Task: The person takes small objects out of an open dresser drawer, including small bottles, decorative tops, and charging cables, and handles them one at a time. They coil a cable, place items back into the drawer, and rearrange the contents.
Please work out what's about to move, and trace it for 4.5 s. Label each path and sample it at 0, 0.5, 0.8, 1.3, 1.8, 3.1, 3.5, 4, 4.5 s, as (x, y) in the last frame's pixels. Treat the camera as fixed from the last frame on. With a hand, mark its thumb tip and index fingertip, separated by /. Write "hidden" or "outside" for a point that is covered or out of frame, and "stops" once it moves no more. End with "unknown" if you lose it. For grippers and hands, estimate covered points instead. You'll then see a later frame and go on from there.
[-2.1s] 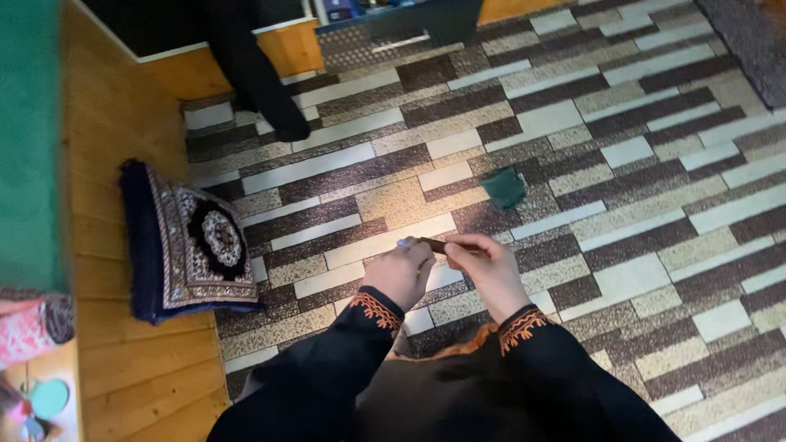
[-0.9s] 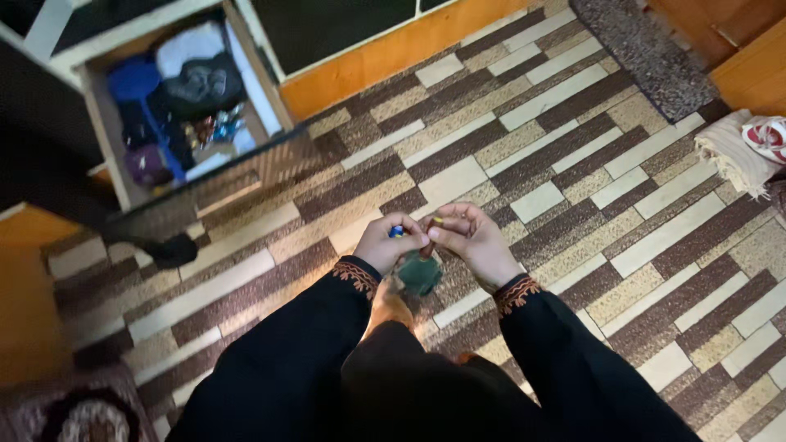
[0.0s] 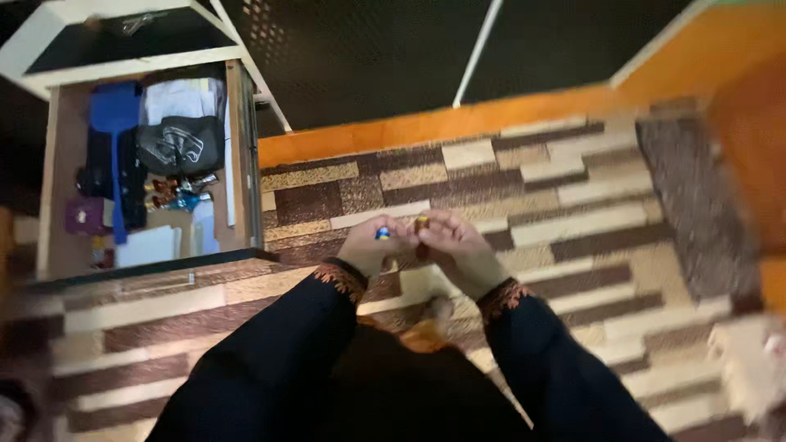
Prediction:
brown thread spool: (421, 233) (385, 147) (319, 124) (203, 195) (237, 257) hidden hidden hidden hidden
blue thread spool: (383, 233) (316, 222) (273, 218) (257, 276) (281, 259) (209, 256) (234, 257) (233, 256) hidden
pale pink thread spool: hidden hidden hidden (273, 278) (295, 249) (276, 248) (292, 254) (283, 254) (252, 245)
left hand: (409, 241)/(400, 240) (300, 194)/(308, 204) (251, 198)/(260, 200) (244, 282)/(233, 297) (277, 266)/(283, 282) (263, 265)/(262, 274) (293, 274)/(281, 282) (282, 270)/(275, 279) (252, 252)/(254, 260)
right hand: (424, 232)/(417, 229) (390, 135)/(377, 142) (314, 114)/(310, 121) (194, 204)/(193, 208) (243, 264)/(233, 268) (217, 250)/(206, 259) (237, 256)/(230, 265) (236, 257)/(233, 262) (243, 234)/(239, 246)

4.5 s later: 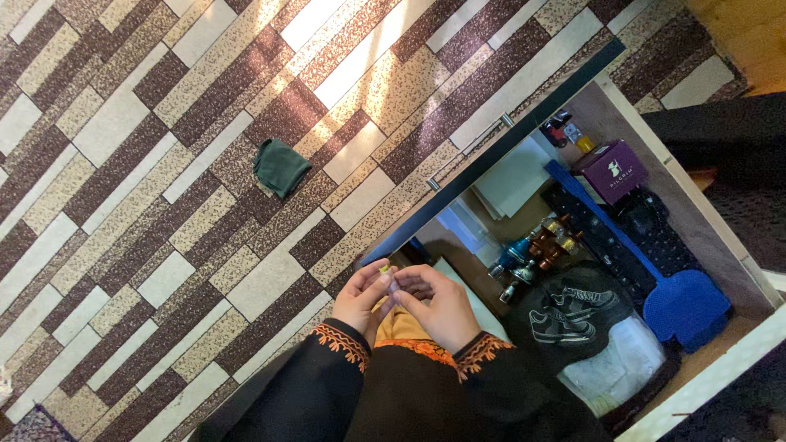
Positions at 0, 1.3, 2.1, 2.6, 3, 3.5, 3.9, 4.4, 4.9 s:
pale pink thread spool: (389, 282) (428, 242) (427, 241) hidden hidden hidden hidden hidden hidden
left hand: (386, 274)/(387, 260) (378, 264)/(374, 243) (379, 259)/(375, 240) (382, 244)/(374, 226) (337, 255)/(343, 244) (250, 196)/(263, 189) (205, 105)/(219, 100) outside outside
right hand: (398, 295)/(399, 275) (426, 243)/(421, 226) (426, 247)/(421, 226) (473, 247)/(474, 234) (450, 246)/(440, 237) (367, 178)/(357, 168) (320, 112)/(314, 104) outside outside

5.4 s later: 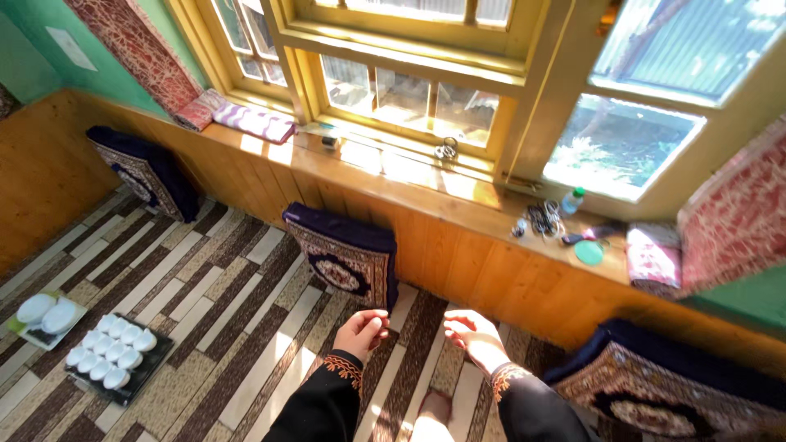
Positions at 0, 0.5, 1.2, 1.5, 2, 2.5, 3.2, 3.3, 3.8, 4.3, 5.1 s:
black charger plug: (329, 144) (329, 144) (329, 144) (329, 144) (329, 144) (331, 148) (334, 154) (335, 156) (342, 189) (360, 222) outside
white charger plug: hidden hidden hidden hidden hidden hidden hidden hidden (359, 218) (374, 258) outside
clear plastic packet with teal edge: (322, 130) (322, 130) (322, 130) (322, 130) (322, 130) (323, 145) (323, 151) (323, 151) (321, 159) (321, 159) hidden
left hand: (384, 311)/(390, 306) (381, 256)/(386, 253) (343, 202)/(347, 203) (335, 199)/(336, 198) (340, 180)/(322, 166) (349, 173)/(335, 161) (356, 180)/(342, 173) (355, 181)/(342, 175) (367, 219)/(374, 215) (367, 264)/(386, 267) outside
right hand: (445, 316)/(440, 308) (430, 250)/(426, 247) (392, 210)/(390, 209) (388, 193)/(386, 194) (402, 209)/(402, 210) (403, 241)/(405, 243) (401, 254)/(404, 255) (400, 256)/(403, 258) (349, 231)/(375, 221) (353, 257)/(380, 246) outside

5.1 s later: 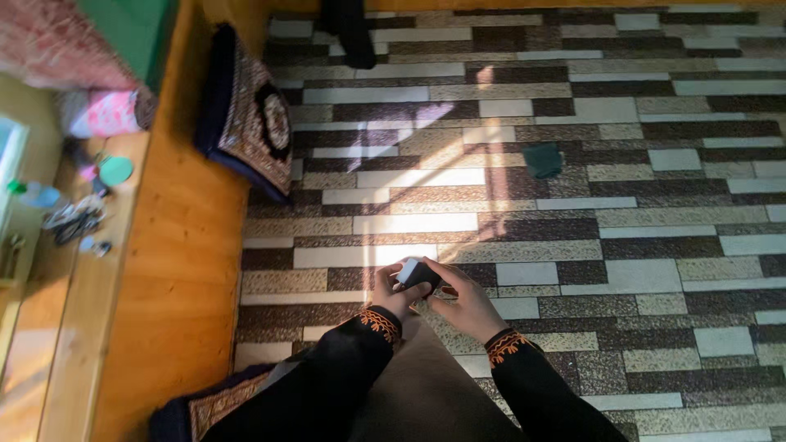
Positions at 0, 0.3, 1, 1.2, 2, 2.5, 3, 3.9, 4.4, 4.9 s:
black charger plug: (422, 279) (512, 200) (612, 54) (635, 12) outside outside outside outside outside outside
white charger plug: (408, 270) (498, 193) (599, 50) (628, 0) outside outside outside outside outside outside
left hand: (431, 280)/(400, 259) (510, 213)/(486, 199) (567, 69)/(560, 83) (603, 59)/(595, 31) outside (495, 2)/(490, 15) outside/(521, 1) outside outside outside
right hand: (429, 300)/(424, 258) (496, 230)/(504, 193) (595, 78)/(599, 62) (618, 43)/(618, 26) outside outside outside outside outside outside

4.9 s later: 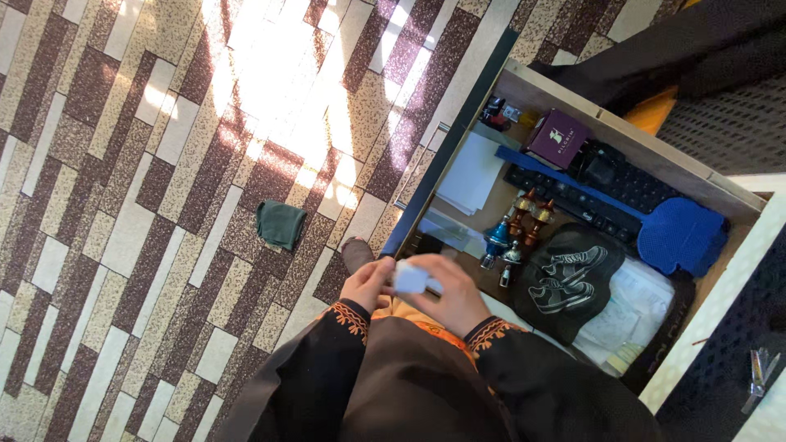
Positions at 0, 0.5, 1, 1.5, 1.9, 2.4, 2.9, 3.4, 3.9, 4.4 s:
white charger plug: (411, 279) (433, 249) (431, 249) (446, 265) stops
left hand: (394, 254)/(400, 258) (347, 260)/(360, 259) (351, 262)/(364, 260) (340, 246)/(352, 242) (301, 210)/(312, 207) (190, 142)/(208, 138) outside outside outside outside
right hand: (411, 289)/(413, 256) (422, 254)/(426, 223) (421, 255)/(429, 225) (495, 242)/(505, 226) (466, 253)/(458, 245) (299, 167)/(286, 160) outside outside outside outside

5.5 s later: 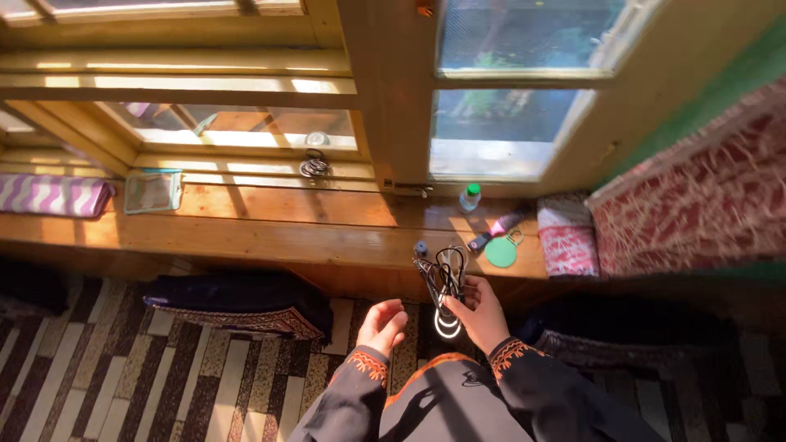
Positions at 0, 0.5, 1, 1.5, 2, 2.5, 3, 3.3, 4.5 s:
coiled black cable: (436, 280) outside outside outside outside outside outside outside outside
coiled white cable: (450, 292) outside outside outside outside hidden outside outside outside
left hand: (404, 313)/(399, 300) outside outside outside outside outside outside outside outside
right hand: (445, 298)/(457, 278) outside outside outside outside outside outside outside outside

